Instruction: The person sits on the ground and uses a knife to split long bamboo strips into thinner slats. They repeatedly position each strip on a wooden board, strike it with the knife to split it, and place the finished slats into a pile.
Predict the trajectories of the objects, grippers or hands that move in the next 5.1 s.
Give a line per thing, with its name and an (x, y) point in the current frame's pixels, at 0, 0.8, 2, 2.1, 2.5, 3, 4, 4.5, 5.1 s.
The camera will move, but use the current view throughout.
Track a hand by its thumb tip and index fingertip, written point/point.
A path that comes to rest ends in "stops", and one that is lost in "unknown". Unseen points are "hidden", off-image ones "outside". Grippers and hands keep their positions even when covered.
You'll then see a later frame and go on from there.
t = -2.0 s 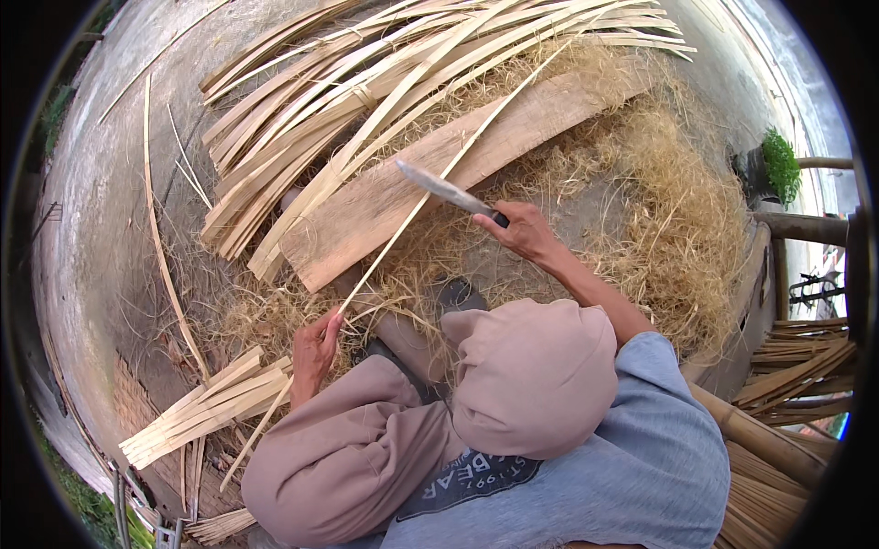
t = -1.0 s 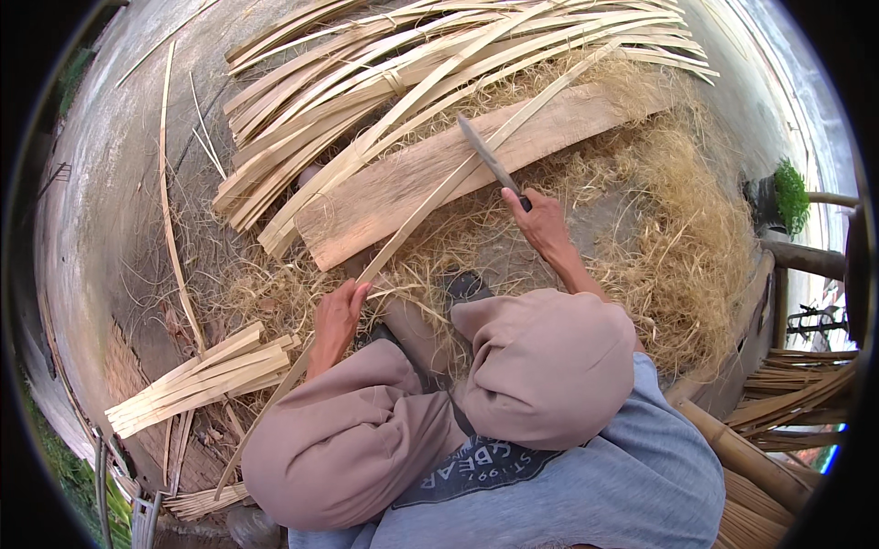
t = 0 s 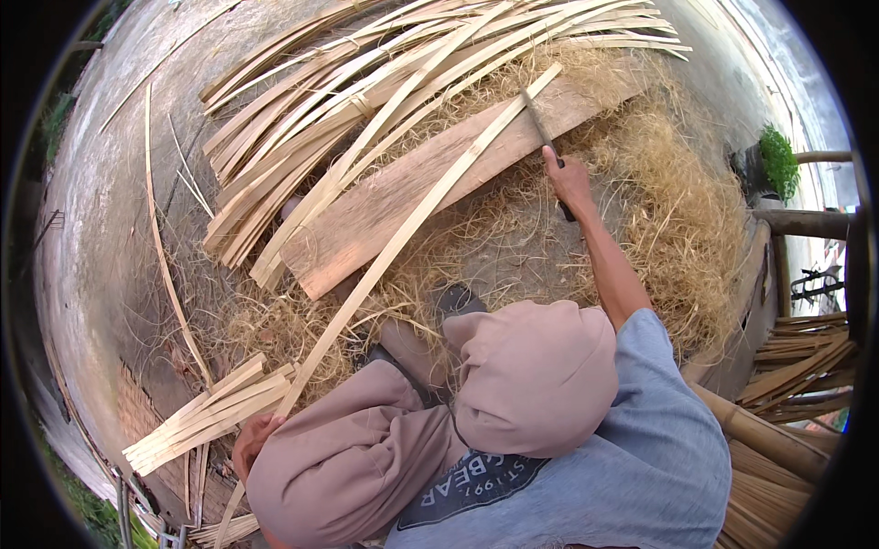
knife with black handle: (545, 141) (557, 121) (480, 173) (494, 169) (485, 160) (514, 143) (493, 171) (491, 180) (539, 143)
long thin bamboo strip: (371, 277) (337, 296) (395, 253) (400, 247) (378, 257) (379, 266) (360, 291) (366, 289) (369, 285)
left hand: (283, 417)/(280, 415) (256, 440)/(246, 430) (333, 342)/(324, 326) (326, 357)/(316, 341) (298, 378)/(291, 360) (343, 327)/(333, 306) (302, 366)/(297, 383) (369, 308)/(355, 281) (368, 298)/(358, 278)
right hand: (530, 160)/(548, 181) (553, 125)/(567, 153) (488, 197)/(512, 214) (487, 193)/(511, 211) (489, 187)/(515, 200) (511, 150)/(522, 183) (521, 177)/(541, 199) (491, 200)/(508, 222) (531, 161)/(549, 183)

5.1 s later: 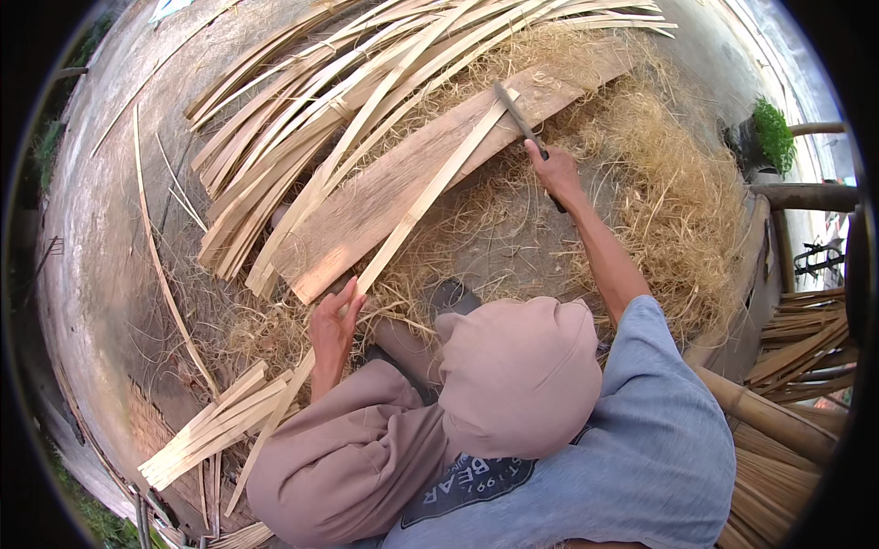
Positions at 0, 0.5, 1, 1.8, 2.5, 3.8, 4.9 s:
knife with black handle: (526, 132) (404, 273) (478, 152) (535, 121) (520, 118) (598, 118) (468, 174)
long thin bamboo strip: (363, 285) (358, 288) (363, 281) (368, 287) (371, 279) (365, 296) (382, 286)
left hand: (362, 299)/(351, 278) (360, 291)/(357, 279) (363, 284)/(359, 270) (373, 291)/(366, 303) (366, 291)/(358, 301) (341, 325)/(339, 315) (379, 303)/(381, 285)
right hand: (519, 151)/(539, 172) (436, 276)/(460, 268) (499, 184)/(518, 194) (537, 135)/(554, 163) (521, 140)/(542, 165) (586, 123)/(604, 151) (492, 192)/(522, 202)

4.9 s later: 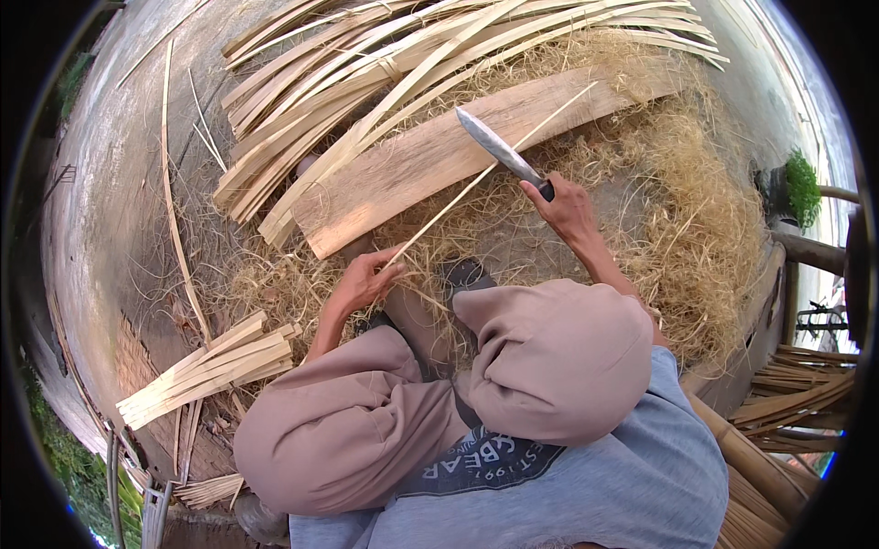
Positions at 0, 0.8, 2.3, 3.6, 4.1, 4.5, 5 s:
knife with black handle: (508, 156) (541, 139) (394, 253) (598, 89) (577, 122) stops
long thin bamboo strip: (401, 253) (390, 277) (395, 214) (312, 286) (193, 305) (230, 351) (242, 342)
left hand: (395, 270)/(399, 252) (350, 350)/(328, 322) (353, 286)/(338, 289) (236, 392)/(225, 386) (139, 416)/(112, 408) (263, 363)/(276, 358) (261, 326)/(269, 308)
right hand: (530, 179)/(556, 195) (541, 152)/(562, 176) (431, 255)/(459, 250) (572, 106)/(594, 82) (429, 186)/(423, 172) (373, 248)/(395, 228) (406, 223)/(428, 219)

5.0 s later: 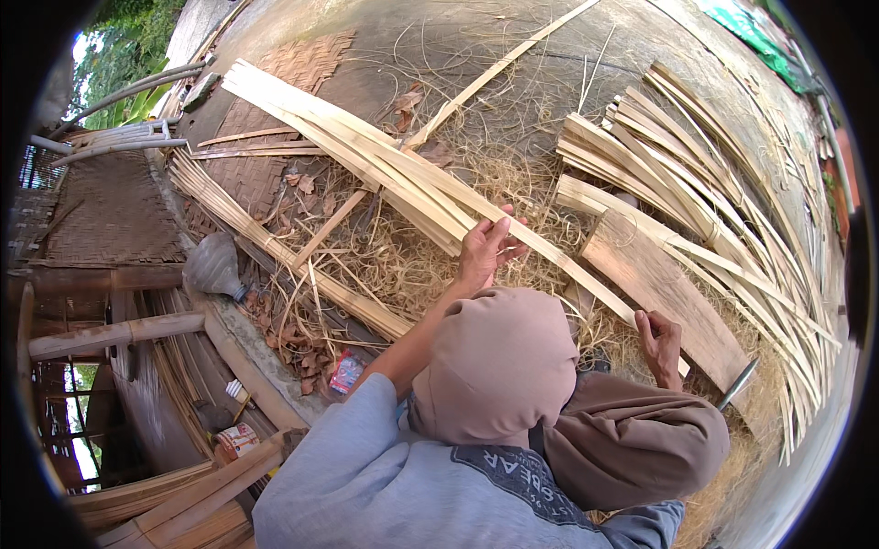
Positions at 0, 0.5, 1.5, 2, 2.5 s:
long thin bamboo strip: (467, 198) (433, 198) (381, 159) hidden hidden
left hand: (499, 216)/(509, 215) (496, 234)/(500, 233) (533, 273)/(528, 250) (499, 217)/(491, 193) (646, 218)/(637, 207)
right hand: (638, 314)/(640, 327) (598, 309)/(604, 322) (679, 313)/(651, 322) (705, 381)/(709, 383) (690, 417)/(704, 421)

